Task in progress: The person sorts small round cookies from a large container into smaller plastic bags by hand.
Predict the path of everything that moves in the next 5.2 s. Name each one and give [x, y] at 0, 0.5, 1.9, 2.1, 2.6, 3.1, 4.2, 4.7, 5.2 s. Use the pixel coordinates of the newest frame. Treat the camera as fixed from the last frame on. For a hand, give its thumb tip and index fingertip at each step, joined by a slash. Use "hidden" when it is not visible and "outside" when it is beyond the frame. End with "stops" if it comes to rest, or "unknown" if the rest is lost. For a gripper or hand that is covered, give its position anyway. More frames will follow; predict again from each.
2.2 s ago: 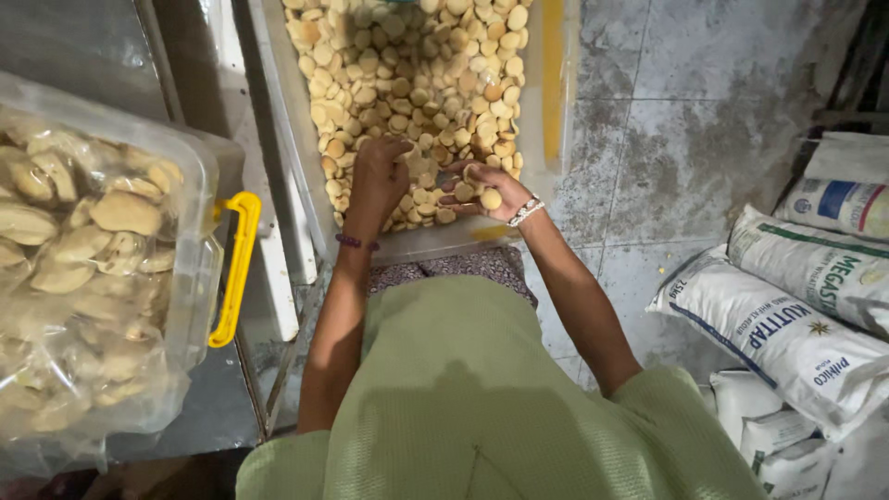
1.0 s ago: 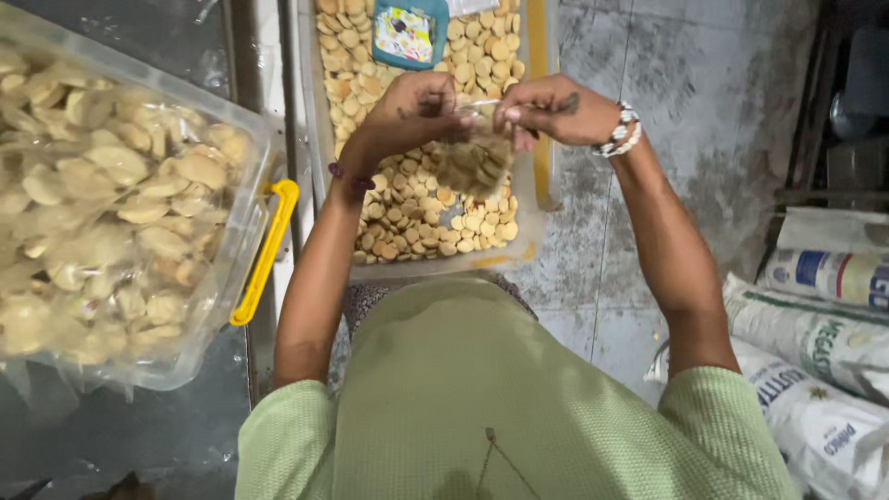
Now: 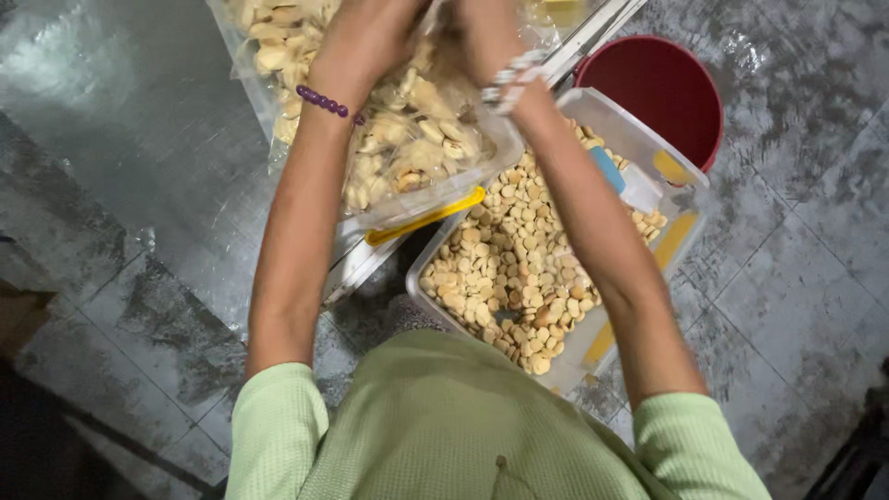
small clear plastic bag: hidden hidden [559, 263] [565, 259] [565, 265] [550, 254] [524, 240] [543, 237] [556, 238]
handful of round cookies: hidden hidden hidden hidden hidden hidden [583, 247] [601, 258] [590, 258]
left hand: [400, 22]/[414, 7] [540, 158]/[548, 144] [561, 218]/[549, 221] [583, 229]/[580, 221] [574, 224]/[566, 246] [534, 238]/[542, 229] [509, 228]/[520, 215] [524, 235]/[537, 220] [550, 244]/[559, 221]
right hand: [445, 46]/[443, 35] [529, 164]/[543, 127] [589, 235]/[589, 242] [592, 238]/[600, 246] [597, 243]/[587, 251] [554, 233]/[554, 233] [607, 235]/[584, 222] [623, 246]/[601, 234] [606, 238]/[585, 228]

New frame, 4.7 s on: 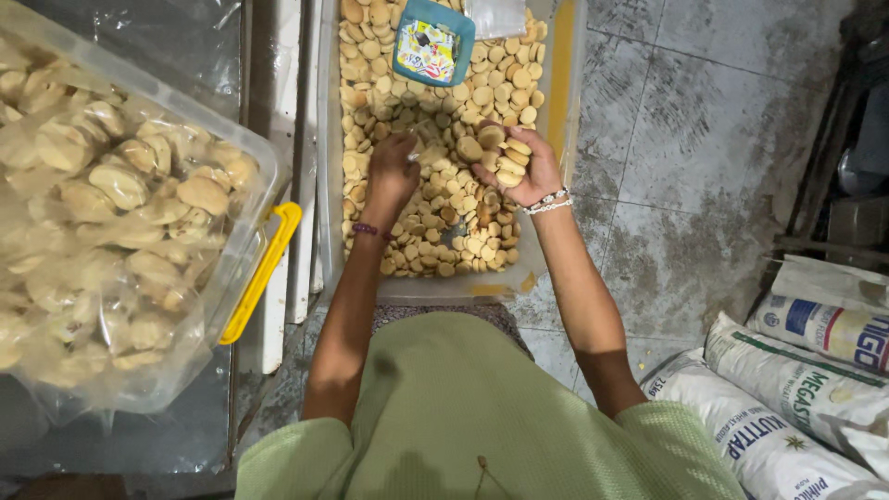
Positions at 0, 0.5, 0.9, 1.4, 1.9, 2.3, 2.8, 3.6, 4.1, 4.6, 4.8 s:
small clear plastic bag: [431, 156] [444, 150] [448, 148] [447, 150] [448, 156] [440, 141] [440, 137] [435, 134] [444, 146] [461, 135] [475, 127]
left hand: [410, 163]/[415, 140] [440, 161]/[438, 130] [445, 161]/[443, 129] [445, 165]/[442, 133] [442, 164]/[442, 132] [435, 155]/[434, 120] [432, 148]/[429, 116] [422, 149]/[421, 112] [437, 153]/[445, 123] [446, 120]/[442, 104] [460, 89]/[436, 99]
right hand: [514, 128]/[486, 124] [491, 129]/[468, 125] [499, 128]/[485, 127] [510, 175]/[482, 133] [502, 164]/[486, 131] [486, 135]/[487, 114] [478, 142]/[479, 128] [470, 122]/[475, 111] [502, 127]/[470, 131] [479, 134]/[464, 129] [503, 93]/[511, 102]

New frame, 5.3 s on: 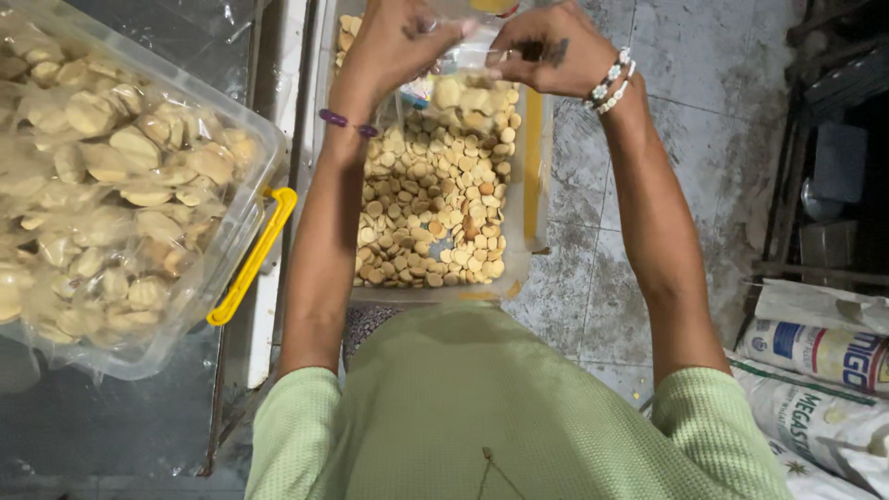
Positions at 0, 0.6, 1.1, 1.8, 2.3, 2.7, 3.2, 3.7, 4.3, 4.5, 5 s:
small clear plastic bag: [469, 81] [482, 105] [426, 148] [426, 125] [433, 128] [433, 123] [413, 70] [75, 61] hidden hidden hidden
small clear plastic bag: hidden hidden hidden hidden hidden hidden hidden hidden [15, 78] [25, 107] [291, 128]
small printed paper label: hidden hidden hidden [450, 81] [453, 80] [437, 92] [293, 66] [32, 17] hidden hidden hidden
left hand: [458, 43]/[428, 51] [446, 124]/[450, 104] [423, 160]/[420, 139] [419, 139]/[415, 118] [409, 131]/[413, 107] [408, 122]/[415, 97] [420, 42]/[394, 1] outside outside outside outside
right hand: [502, 65]/[499, 62] [453, 161]/[450, 151] [439, 93]/[440, 80] [448, 76]/[453, 73] [459, 78]/[459, 75] [441, 80]/[436, 76] [422, 58]/[410, 55] outside outside outside [231, 11]/[247, 8]

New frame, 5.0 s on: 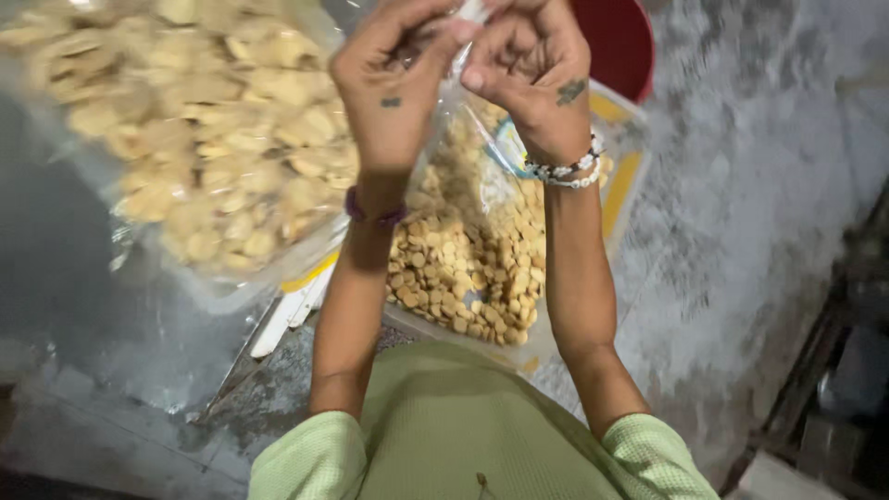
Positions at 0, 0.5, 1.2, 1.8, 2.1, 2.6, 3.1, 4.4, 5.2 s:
small clear plastic bag: [469, 150] [572, 207] [537, 182] [529, 196] [533, 201] [529, 208] [535, 205] [524, 187] [522, 186]
handful of round cookies: hidden hidden hidden [554, 229] [568, 221] [557, 209] [549, 209] hidden hidden
left hand: [456, 25]/[446, 12] [573, 144]/[573, 142] [521, 173]/[533, 163] [512, 184]/[525, 176] [516, 190]/[531, 182] [517, 204]/[531, 193] [518, 210]/[530, 192] [506, 195]/[518, 177] [506, 194]/[516, 177]
right hand: [468, 47]/[473, 48] [581, 164]/[599, 168] [540, 207]/[559, 182] [579, 218]/[557, 210] [597, 210]/[565, 199] [584, 194]/[552, 191] [568, 207]/[560, 199] [558, 194]/[539, 188] [521, 214]/[522, 188]

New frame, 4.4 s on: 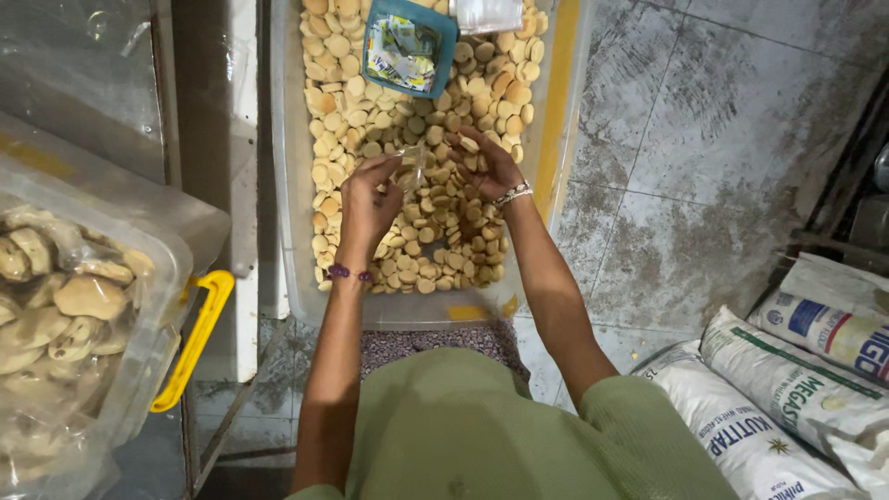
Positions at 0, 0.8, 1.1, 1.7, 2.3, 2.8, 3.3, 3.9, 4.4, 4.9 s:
small clear plastic bag: [410, 168] [410, 164] [412, 158] [425, 165] [440, 175] [447, 170] [430, 189] [432, 205] [432, 200] [382, 168]
handful of round cookies: [469, 151] [469, 144] [469, 142] [451, 178] hidden hidden hidden hidden hidden hidden
left hand: [389, 186]/[399, 158] [392, 182]/[399, 154] [391, 178]/[401, 148] [415, 177]/[417, 148] [418, 157]/[437, 134] [379, 154]/[442, 146] [371, 161]/[420, 140] [392, 164]/[395, 144] [414, 196]/[420, 179] [367, 188]/[372, 161]
right hand: [484, 134]/[463, 128] [460, 154]/[452, 123] [465, 142]/[467, 122] [466, 157]/[442, 159] [470, 158]/[455, 159] [468, 209]/[449, 205] [441, 255]/[435, 242] [441, 247]/[434, 233] [450, 219]/[444, 216] [426, 87]/[430, 82]

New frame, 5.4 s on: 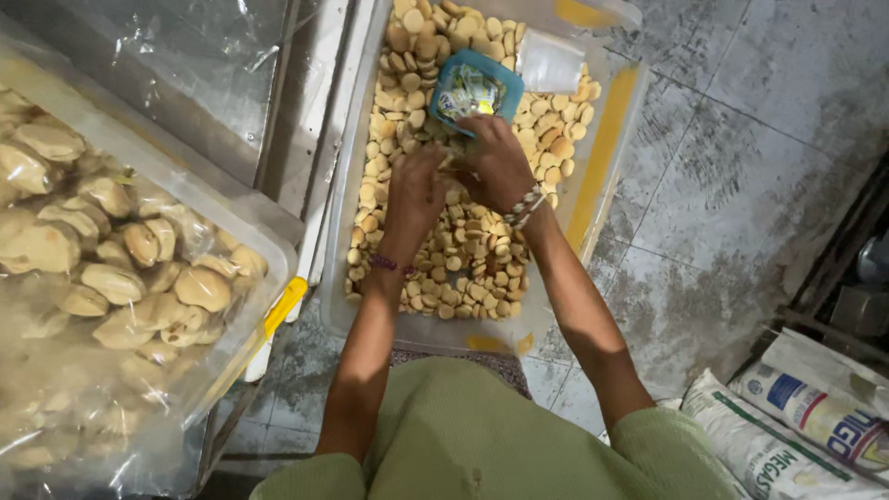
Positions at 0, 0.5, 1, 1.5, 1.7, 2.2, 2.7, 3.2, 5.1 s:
small clear plastic bag: [453, 178] [532, 202] [553, 198] [550, 178] [539, 180] [553, 128] [528, 145] [515, 224] outside
small clear plastic bag: hidden hidden hidden hidden [540, 126] [559, 63] [540, 87] [514, 159] outside
left hand: [443, 180]/[441, 154] [506, 138]/[511, 127] [522, 97]/[517, 100] [520, 127]/[532, 107] [530, 106]/[529, 107] [533, 74]/[538, 52] [478, 45]/[545, 67] [472, 150]/[525, 133] outside
right hand: [456, 175]/[455, 161] [552, 226]/[546, 210] [570, 203]/[567, 212] [573, 184]/[573, 187] [559, 185]/[560, 185] [569, 132]/[568, 133] [558, 135]/[561, 135] [538, 198]/[541, 193] outside

